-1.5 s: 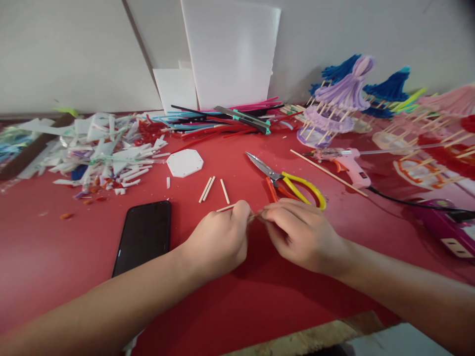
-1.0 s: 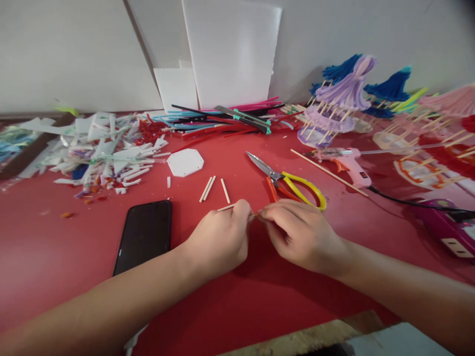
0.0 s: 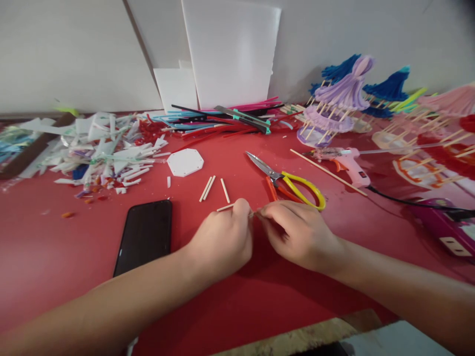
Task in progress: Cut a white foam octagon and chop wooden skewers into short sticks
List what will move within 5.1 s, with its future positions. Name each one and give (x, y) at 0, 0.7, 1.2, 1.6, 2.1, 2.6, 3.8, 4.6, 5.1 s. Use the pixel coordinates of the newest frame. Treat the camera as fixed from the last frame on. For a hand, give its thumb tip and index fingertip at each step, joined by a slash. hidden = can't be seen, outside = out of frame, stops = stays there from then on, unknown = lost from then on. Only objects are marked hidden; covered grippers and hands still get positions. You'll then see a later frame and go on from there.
wooden skewer piece: (255, 213) (256, 211) (263, 210) (269, 180) (267, 197) (266, 198) (262, 208) (259, 209) (259, 212)
short wooden stick: (225, 208) (225, 208) (225, 208) (225, 208) (225, 208) (239, 206) (256, 212) hidden hidden
short snapped wooden stick: hidden hidden (260, 210) (232, 177) hidden hidden hidden hidden hidden
left hand: (238, 224)/(244, 223) (234, 220)/(242, 221) (249, 210)/(255, 217) (228, 179)/(232, 185) (226, 193)/(235, 187) (229, 202)/(229, 205) (250, 216)/(250, 206) (255, 214)/(252, 200) (254, 217)/(257, 201)
right hand: (267, 215)/(264, 227) (270, 213)/(262, 222) (271, 208)/(266, 212) (281, 189)/(269, 187) (272, 196)/(262, 196) (275, 196)/(265, 180) (266, 210)/(262, 193) (264, 209)/(251, 204) (262, 212)/(249, 208)

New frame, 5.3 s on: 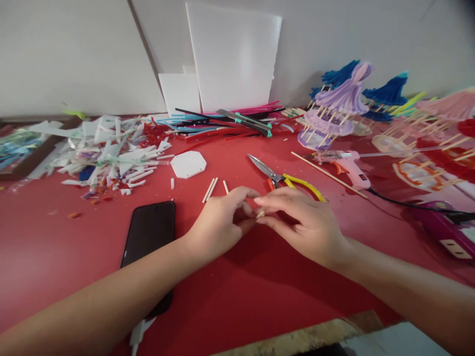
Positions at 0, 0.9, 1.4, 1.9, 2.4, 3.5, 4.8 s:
scissors with yellow and red handles: (277, 179) (282, 182) (317, 205) (304, 213) (303, 215) hidden (278, 204)
wooden skewer piece: (260, 214) (259, 211) (260, 213) (262, 212) (264, 212) hidden (250, 194)
short wooden stick: hidden (260, 213) hidden hidden hidden (234, 193) hidden
left hand: (254, 219)/(257, 204) (256, 220)/(256, 219) (255, 218)/(256, 225) (251, 221)/(254, 223) (252, 222)/(252, 224) (224, 200)/(226, 202) (247, 202)/(248, 205)
right hand: (265, 212)/(253, 201) (306, 201)/(302, 193) (314, 237)/(325, 212) (304, 228)/(322, 214) (303, 223)/(324, 215) unknown

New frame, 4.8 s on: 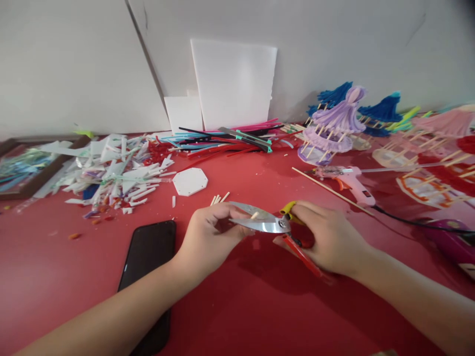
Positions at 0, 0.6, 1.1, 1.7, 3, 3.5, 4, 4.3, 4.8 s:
scissors with yellow and red handles: (283, 224) (282, 231) (283, 230) (283, 232) (285, 237) (284, 235) (285, 235) stops
wooden skewer piece: (254, 216) (260, 227) (262, 230) (261, 229) (264, 234) (263, 234) (264, 235) stops
left hand: (251, 224)/(251, 228) (264, 239)/(259, 238) (262, 238)/(258, 236) (260, 240)/(259, 239) (260, 242)/(261, 247) (261, 239)/(263, 245) (259, 238)/(265, 245) (257, 239)/(263, 245) (262, 242)/(270, 246)
right hand: (277, 237)/(287, 226) (296, 242)/(293, 235) (288, 233)/(293, 231) (284, 238)/(293, 232) (292, 243)/(298, 240) (290, 237)/(295, 235) (288, 240)/(291, 233) (288, 239)/(293, 234) (296, 236)/(301, 236)

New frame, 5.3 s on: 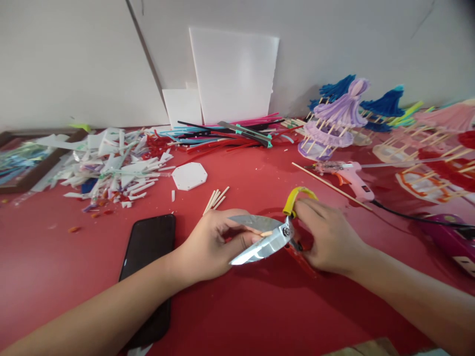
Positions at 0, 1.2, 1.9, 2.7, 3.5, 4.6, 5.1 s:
scissors with yellow and red handles: (286, 231) (283, 227) (282, 186) (275, 193) stops
wooden skewer piece: (266, 233) (264, 228) (256, 215) (266, 230) hidden hidden (244, 227)
left hand: (262, 236)/(270, 246) (271, 233)/(263, 244) (252, 220)/(253, 225) (250, 234)/(254, 240) (251, 252)/(253, 258) (245, 251)/(238, 260) (248, 235)/(234, 242)
right hand: (295, 228)/(299, 230) (281, 233)/(287, 224) (290, 203)/(295, 197) (278, 231)/(273, 236) (276, 249)/(281, 260) (152, 165)/(156, 154) unknown

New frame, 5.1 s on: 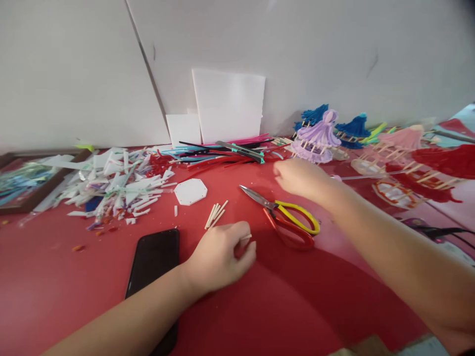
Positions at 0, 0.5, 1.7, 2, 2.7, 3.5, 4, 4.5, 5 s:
long wooden skewer: (314, 197) (311, 196) (293, 172) (290, 183) (262, 192) (267, 191) (266, 193) (256, 193) (261, 197)
wooden skewer piece: (246, 237) (245, 215) (248, 230) (248, 225) (249, 225) (249, 224) hidden hidden hidden
left hand: (249, 245)/(237, 251) (251, 217)/(252, 221) (252, 224)/(251, 224) (248, 227)/(251, 227) (247, 231)/(249, 231) (251, 229)/(247, 227) (250, 230)/(242, 228) (249, 230)/(247, 214) (250, 231)/(248, 218)

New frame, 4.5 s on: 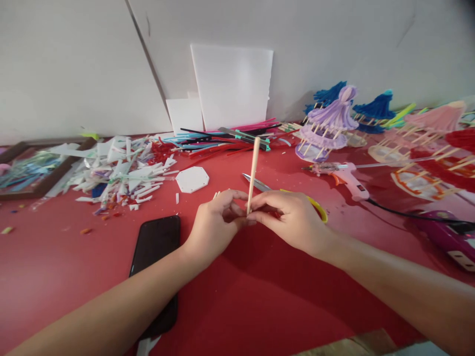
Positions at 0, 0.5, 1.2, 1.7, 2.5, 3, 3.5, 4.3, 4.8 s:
scissors with yellow and red handles: (267, 190) (267, 190) (267, 190) (267, 190) (276, 196) (274, 194) (318, 190) (296, 215) (293, 216)
long wooden skewer: (253, 177) (260, 181) (264, 183) (265, 192) (254, 185) (265, 183) (261, 181) (264, 182) (269, 185)
left hand: (249, 218)/(248, 202) (249, 219)/(249, 206) (244, 221)/(251, 209) (241, 224)/(250, 208) (253, 223)/(245, 206) (253, 224)/(247, 213) (253, 223)/(238, 207) stops
right hand: (251, 213)/(246, 213) (252, 212)/(250, 215) (251, 218)/(248, 220) (250, 219)/(251, 224) (282, 209)/(277, 198) (304, 213)/(296, 204) (318, 218)/(326, 203) (303, 228)/(312, 209) (298, 228)/(309, 211)

